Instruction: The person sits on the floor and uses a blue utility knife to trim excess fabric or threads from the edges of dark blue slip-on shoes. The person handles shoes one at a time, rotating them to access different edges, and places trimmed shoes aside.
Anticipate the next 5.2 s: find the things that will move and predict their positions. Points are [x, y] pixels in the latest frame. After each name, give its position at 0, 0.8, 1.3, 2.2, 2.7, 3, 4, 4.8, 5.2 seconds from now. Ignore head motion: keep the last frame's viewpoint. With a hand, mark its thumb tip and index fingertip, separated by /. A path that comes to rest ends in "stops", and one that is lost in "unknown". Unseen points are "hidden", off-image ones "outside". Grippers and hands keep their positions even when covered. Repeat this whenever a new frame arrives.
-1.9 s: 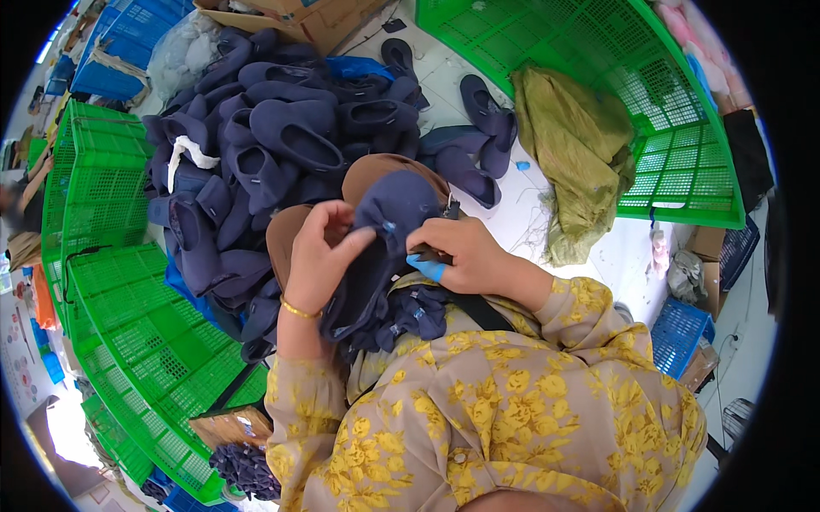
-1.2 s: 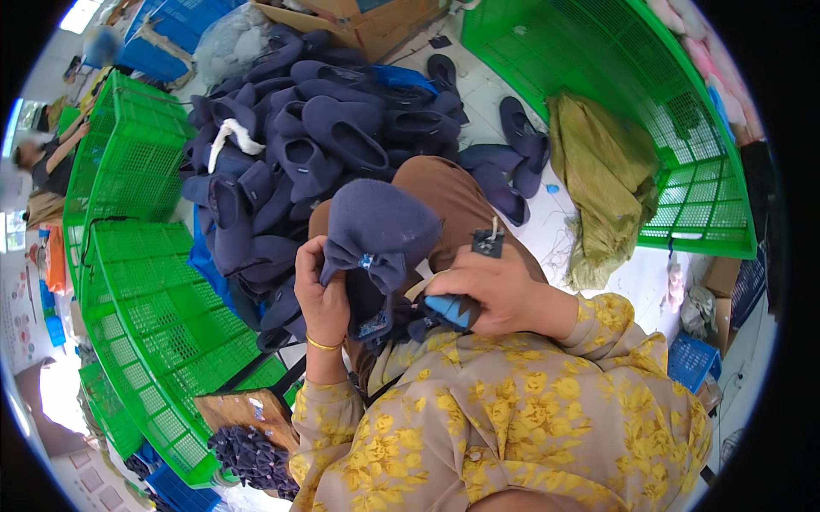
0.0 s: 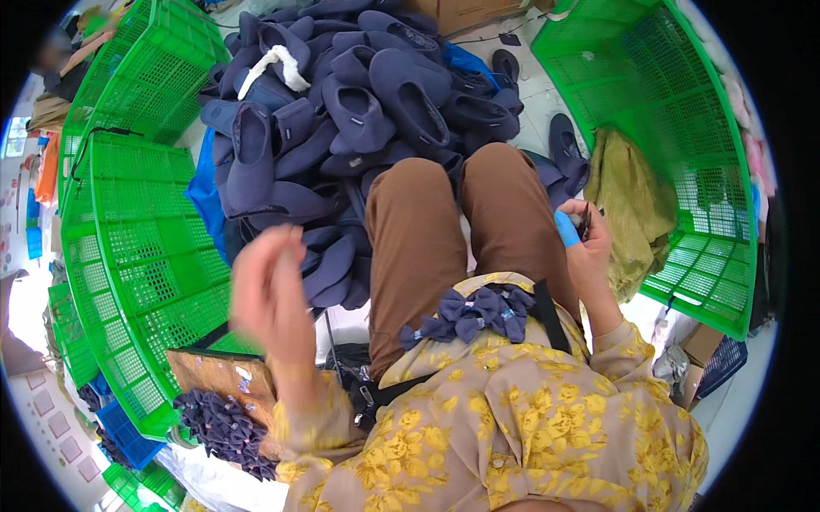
navy slip-on shoe: hidden [392, 211] [467, 224] [457, 223] stops
navy fabric bow: hidden hidden hidden [507, 304] [509, 321] [510, 335] [509, 349] [502, 365] [501, 365]
black thread snips: [584, 223] [572, 244] [627, 268] [556, 299] [569, 311] [566, 322] [558, 343] [545, 346] [542, 346]
sewing needle with thread: hidden hidden hidden hidden hidden [530, 329] [525, 345] hidden hidden
left hand: [302, 265]/[296, 252] [399, 261]/[387, 253] [459, 293]/[462, 284] [500, 309]/[504, 281] [499, 327]/[505, 306] [494, 338]/[506, 324] [480, 347]/[501, 345] [493, 361]/[501, 351] [497, 365]/[500, 351]
right hand: [559, 217]/[562, 214] [549, 245]/[553, 241] [608, 270]/[609, 263] [527, 315]/[532, 297] [547, 330]/[548, 310] [555, 336]/[546, 322] [559, 353]/[545, 348] [544, 361]/[522, 356] [540, 361]/[518, 359]

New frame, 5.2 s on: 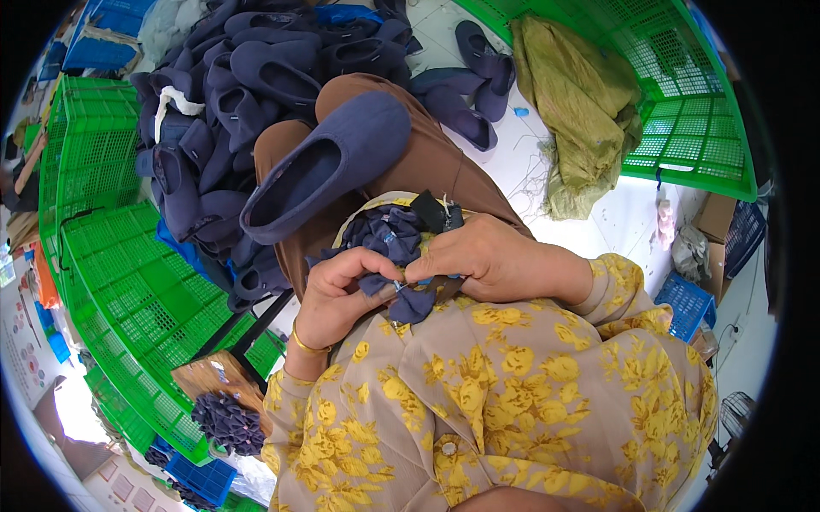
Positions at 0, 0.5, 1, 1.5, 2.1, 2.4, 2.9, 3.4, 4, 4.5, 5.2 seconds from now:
navy fabric bow: [398, 292] [405, 281] [395, 258] [375, 257] [397, 243] [358, 209] [391, 173] [358, 160] [356, 166] [356, 167] [353, 180]
black thread snips: [446, 260] [442, 252] [448, 219] [427, 248] [493, 149] [700, 69] [447, 163] [396, 152] [389, 157] [390, 161] [409, 170]
left hand: [396, 293]/[393, 277] [396, 283]/[395, 271] [383, 263]/[384, 254] [388, 257]/[390, 250] [386, 246]/[390, 237] [346, 213]/[351, 206] [377, 172]/[384, 169] [341, 171]/[351, 173] [343, 176]/[349, 175] [340, 177]/[343, 178] [345, 178]/[346, 168]
right hand: [454, 278]/[412, 282] [442, 275]/[418, 262] [423, 242]/[412, 219] [412, 263]/[401, 261] [459, 142]/[444, 140] [707, 51]/[697, 34] [432, 182]/[409, 153] [372, 160]/[380, 165] [378, 167]/[384, 169] [375, 171]/[382, 174] [392, 178]/[388, 170]

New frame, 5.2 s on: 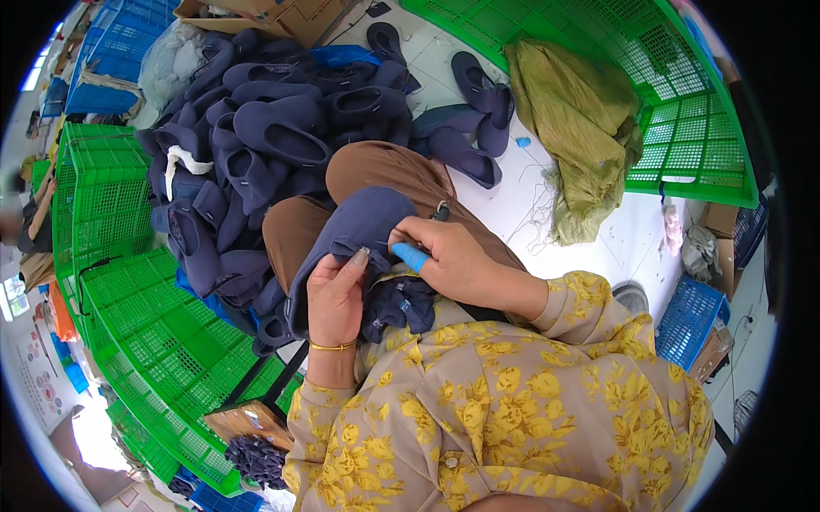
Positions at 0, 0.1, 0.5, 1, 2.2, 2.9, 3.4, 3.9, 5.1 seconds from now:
navy slip-on shoe: [345, 239] [345, 239] [345, 240] [344, 239] [334, 254] [342, 243] [347, 242] [344, 245] [335, 250]
black thread snips: [418, 243] [412, 254] [408, 257] [396, 254] [379, 220] [449, 59] [504, 111] [405, 265] [381, 249]
right hand: [402, 253]/[399, 245] [402, 263]/[393, 252] [402, 267]/[388, 253] [397, 258]/[382, 247] [379, 222]/[370, 213] [431, 70]/[418, 73] [493, 123]/[483, 112] [421, 264]/[387, 251] [401, 248]/[393, 243]

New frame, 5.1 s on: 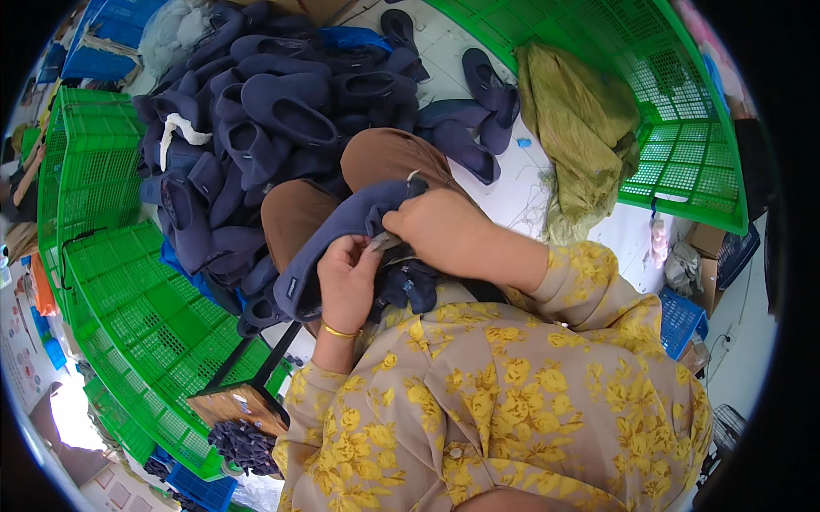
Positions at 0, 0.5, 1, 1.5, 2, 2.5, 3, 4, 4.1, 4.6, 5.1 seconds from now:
navy slip-on shoe: [341, 233] [340, 231] [338, 228] [335, 230] [330, 230] [326, 234] [326, 242] [295, 241] [297, 236] [301, 233] [304, 233]
navy fabric bow: [378, 243] [393, 229] [384, 231] [381, 231] [377, 233] [373, 234] [369, 236] [333, 294] [339, 294] [342, 295] [345, 296]
black thread snips: [391, 236] [406, 209] [394, 205] [394, 202] [387, 224] [391, 225] [401, 134] [355, 265] [361, 267] [368, 277] [368, 277]
sewing needle with thread: hidden hidden hidden hidden hidden hidden [332, 136] [333, 281] [340, 285] [344, 288] [346, 291]
left hand: [377, 244]/[375, 244] [374, 237]/[381, 233] [373, 235]/[378, 230] [372, 234]/[378, 228] [373, 237]/[378, 224] [374, 238]/[380, 229] [372, 252]/[360, 257] [334, 300]/[321, 293] [337, 301]/[327, 294] stops
right hand: [411, 235]/[403, 230] [426, 209]/[395, 216] [395, 219]/[393, 195] [381, 221]/[365, 192] [391, 232]/[378, 230] [367, 246]/[346, 241] [354, 149]/[346, 142] [359, 272]/[342, 269] [369, 275]/[348, 276] [384, 274]/[350, 282] [387, 275]/[352, 285]

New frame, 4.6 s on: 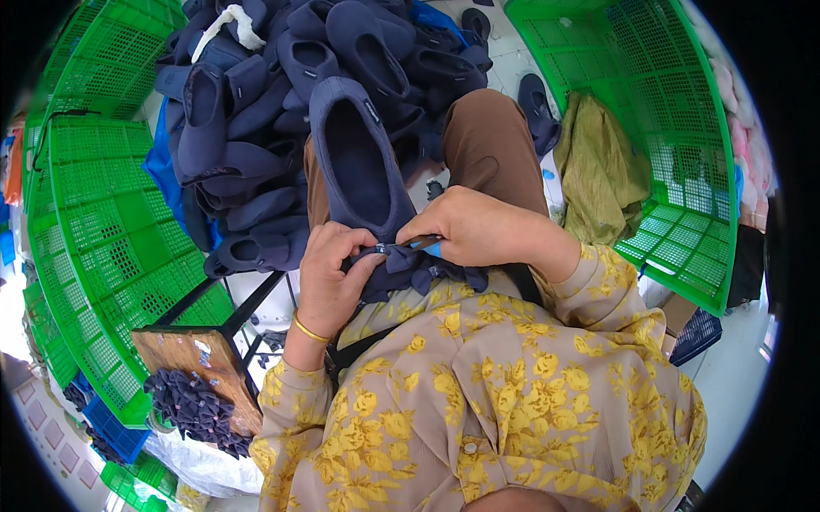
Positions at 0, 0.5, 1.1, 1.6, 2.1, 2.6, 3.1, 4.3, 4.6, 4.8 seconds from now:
black thread snips: [424, 239] [423, 240] [420, 238] [418, 238] [416, 239] [416, 239] [409, 243] [405, 229] [442, 205] [460, 207]
right hand: [442, 241]/[401, 240] [445, 244]/[401, 243] [441, 239]/[398, 242] [433, 241]/[393, 245] [435, 240]/[392, 243] [434, 239]/[390, 245] [418, 246]/[400, 243] [403, 251]/[388, 255] [404, 239]/[397, 235] [428, 222]/[424, 219]

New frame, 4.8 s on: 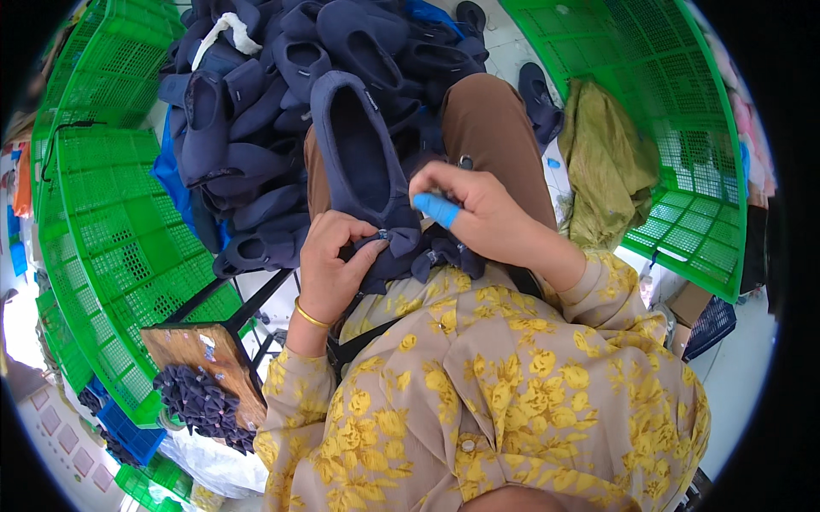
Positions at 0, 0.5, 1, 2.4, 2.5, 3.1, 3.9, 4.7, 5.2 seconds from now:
black thread snips: [448, 191] [553, 171] [445, 215] [407, 216] [410, 217] [409, 216] [384, 229] [417, 238] [404, 239]
sewing needle with thread: hidden hidden [405, 208] [384, 220] [387, 223] hidden hidden [394, 235] hidden
right hand: [416, 207]/[413, 204] [539, 199]/[518, 207] [448, 221]/[427, 202] [414, 229]/[404, 222] [414, 225]/[399, 219] [421, 217]/[390, 219] [394, 224]/[375, 223] [433, 242]/[406, 232] [415, 244]/[409, 237]

